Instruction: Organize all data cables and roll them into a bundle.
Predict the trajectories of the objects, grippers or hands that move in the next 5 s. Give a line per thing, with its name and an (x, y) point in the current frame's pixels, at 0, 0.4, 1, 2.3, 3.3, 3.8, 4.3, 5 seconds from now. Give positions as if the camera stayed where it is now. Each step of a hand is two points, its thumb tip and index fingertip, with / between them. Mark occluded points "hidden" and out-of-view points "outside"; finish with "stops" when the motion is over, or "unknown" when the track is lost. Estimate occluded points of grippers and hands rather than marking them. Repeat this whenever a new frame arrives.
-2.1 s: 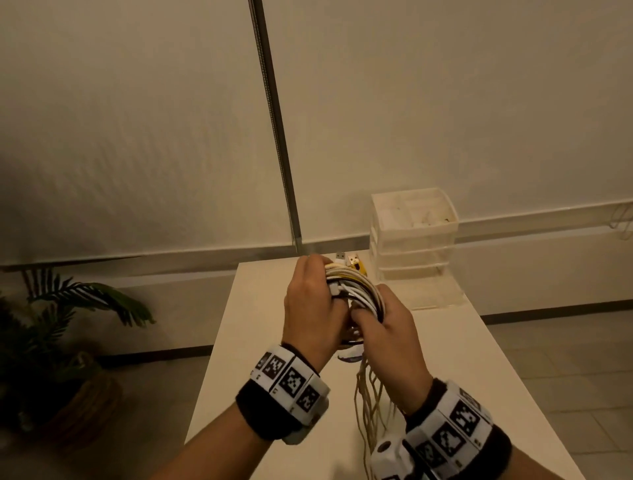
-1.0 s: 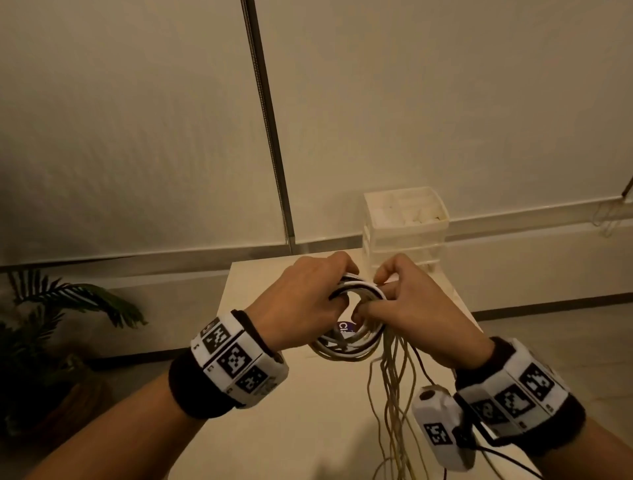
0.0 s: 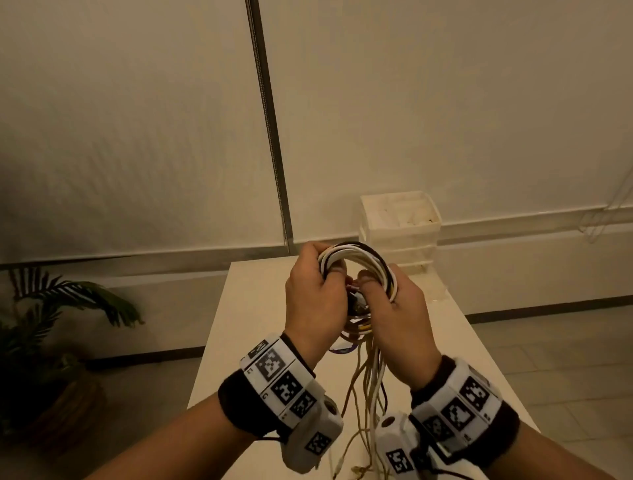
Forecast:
bundle of white, yellow and black data cables: (357, 287) (341, 313) (360, 301) (395, 272) (367, 317) (360, 343) (376, 329) (379, 289)
left hand: (337, 260)/(345, 253) (351, 308)/(354, 278) (373, 270)/(355, 241) (377, 229)/(367, 223) (364, 327)/(335, 264) (404, 346)/(378, 302) (399, 288)/(388, 286) (373, 247)/(376, 251)
right hand: (364, 273)/(357, 277) (343, 300)/(333, 297) (365, 288)/(352, 275) (444, 293)/(391, 315) (375, 321)/(373, 293) (357, 334)/(361, 301) (373, 332)/(388, 254) (380, 297)/(379, 277)

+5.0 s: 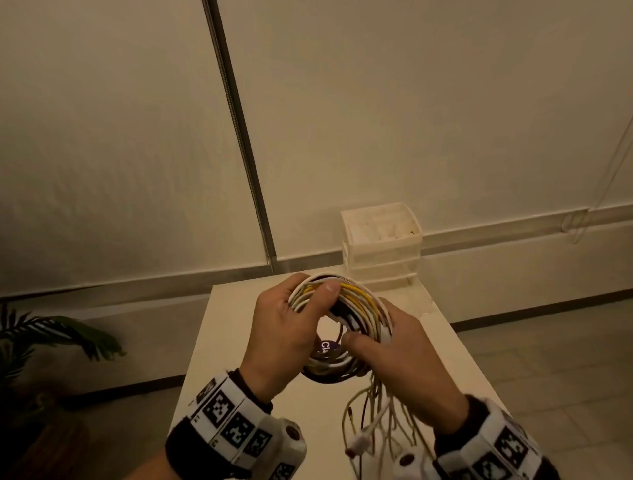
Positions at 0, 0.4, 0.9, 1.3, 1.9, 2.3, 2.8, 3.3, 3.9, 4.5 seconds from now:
bundle of white, yellow and black data cables: (342, 327) (347, 300) (324, 358) (318, 372) (322, 380) (325, 379) (324, 329) (326, 336) (313, 341) (316, 290)
left hand: (331, 282)/(337, 285) (318, 270)/(331, 264) (316, 335)/(313, 291) (322, 370)/(332, 260) (323, 373)/(329, 359) (323, 367)/(328, 359) (315, 317)/(320, 312) (326, 332)/(321, 318) (315, 320)/(305, 298) (297, 268)/(287, 261)
right hand: (344, 335)/(343, 312) (342, 319)/(343, 295) (337, 342)/(333, 336) (319, 352)/(313, 337) (329, 365)/(330, 321) (326, 360)/(323, 312) (338, 333)/(332, 328) (328, 338)/(333, 318) (314, 342)/(312, 318) (339, 312)/(337, 302)

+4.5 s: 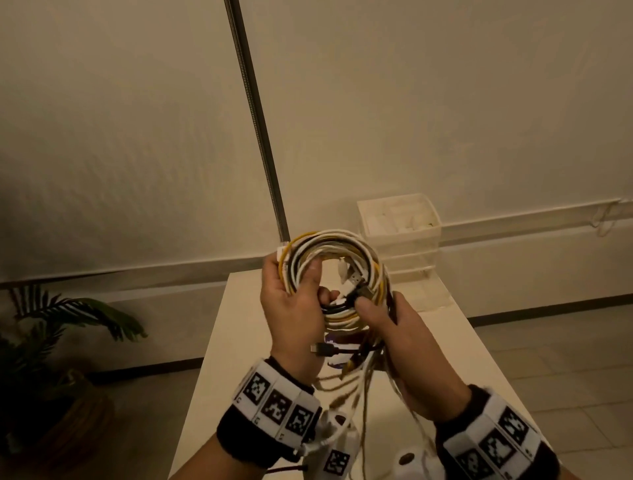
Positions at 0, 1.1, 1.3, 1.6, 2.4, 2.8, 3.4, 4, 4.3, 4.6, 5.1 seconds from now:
bundle of white, yellow and black data cables: (333, 281) (343, 335) (346, 339) (355, 321) (348, 330) (348, 320) (355, 293) (338, 307) (338, 309) (336, 283) (355, 286)
left hand: (314, 259)/(304, 251) (367, 352)/(359, 285) (367, 340)/(349, 302) (361, 313)/(346, 283) (354, 344)/(350, 256) (344, 306)/(349, 286) (341, 286)/(338, 269) (337, 309)/(332, 281) (330, 292)/(331, 280) (318, 271)/(321, 263) (341, 282)/(345, 280)
right hand: (357, 304)/(354, 293) (341, 345)/(329, 283) (340, 343)/(345, 280) (351, 323)/(359, 274) (344, 305)/(330, 275) (344, 308)/(348, 250) (365, 293)/(377, 272) (352, 288)/(343, 270) (347, 289)/(338, 269) (355, 278)/(351, 269) (368, 284)/(374, 264)

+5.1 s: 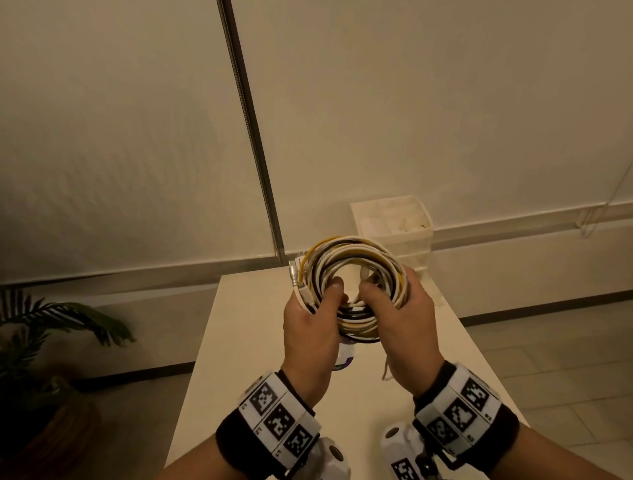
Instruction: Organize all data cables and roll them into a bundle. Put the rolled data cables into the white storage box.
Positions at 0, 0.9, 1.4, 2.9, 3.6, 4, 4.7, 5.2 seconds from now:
bundle of white, yellow and black data cables: (351, 287) (345, 305) (332, 281) (363, 289) (358, 293) (351, 313) (421, 314) (403, 289)
left hand: (337, 283)/(341, 281) (356, 269)/(341, 250) (297, 244)/(311, 249) (323, 286)/(291, 289) (343, 337)/(337, 282) (323, 298)/(325, 296) (419, 291)/(409, 299) (407, 271)/(392, 288)
right hand: (364, 285)/(369, 265) (354, 286)/(347, 267) (359, 260)/(352, 247) (372, 274)/(386, 247) (374, 282)/(380, 265) (361, 311)/(381, 290) (439, 300)/(432, 300) (419, 279)/(419, 280)

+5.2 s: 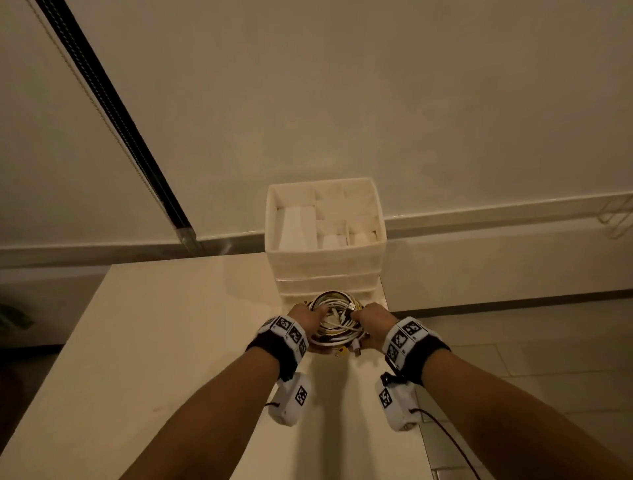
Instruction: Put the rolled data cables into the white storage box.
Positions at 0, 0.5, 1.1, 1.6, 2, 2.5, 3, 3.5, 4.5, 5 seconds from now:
bundle of white, yellow and black data cables: (334, 321) (331, 326) (327, 322) (333, 319) (333, 319) (333, 319) (333, 319) (333, 319) (333, 319) (322, 297)
translucent white storage box drawer: (333, 327) (333, 327) (333, 327) (328, 322) (331, 321) (330, 315) (329, 309) (330, 306) (326, 295) (323, 294)
left hand: (337, 303)/(318, 318) (328, 318)/(322, 323) (313, 308)/(301, 315) (289, 314)/(288, 283) (293, 315)/(291, 287) (286, 354)/(279, 285) (299, 347)/(275, 283) (304, 336)/(283, 279) (298, 312)/(284, 287) (307, 311)/(291, 281)
right hand: (350, 319)/(350, 321) (347, 311)/(345, 317) (339, 316)/(348, 303) (374, 309)/(371, 291) (371, 307)/(371, 284) (378, 350)/(378, 278) (375, 343)/(374, 273) (373, 333)/(375, 274) (363, 305)/(374, 281) (337, 328)/(323, 302)

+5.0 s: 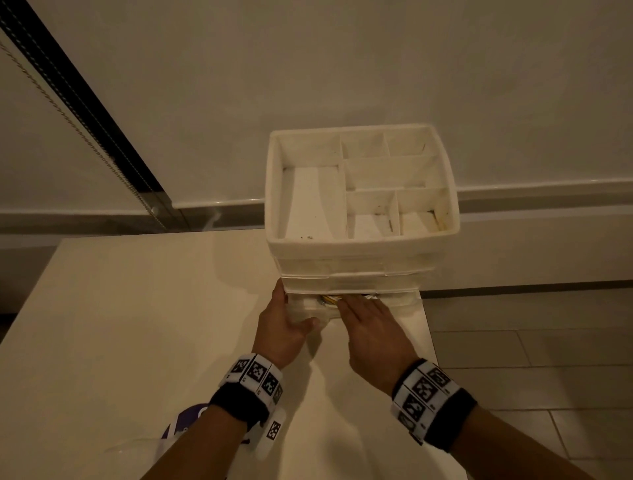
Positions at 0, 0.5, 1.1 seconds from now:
left hand: (321, 323)/(300, 280) (311, 318)/(296, 279) (302, 298)/(291, 290)
right hand: (363, 350)/(344, 311) (418, 325)/(439, 275) (399, 298)/(407, 276)

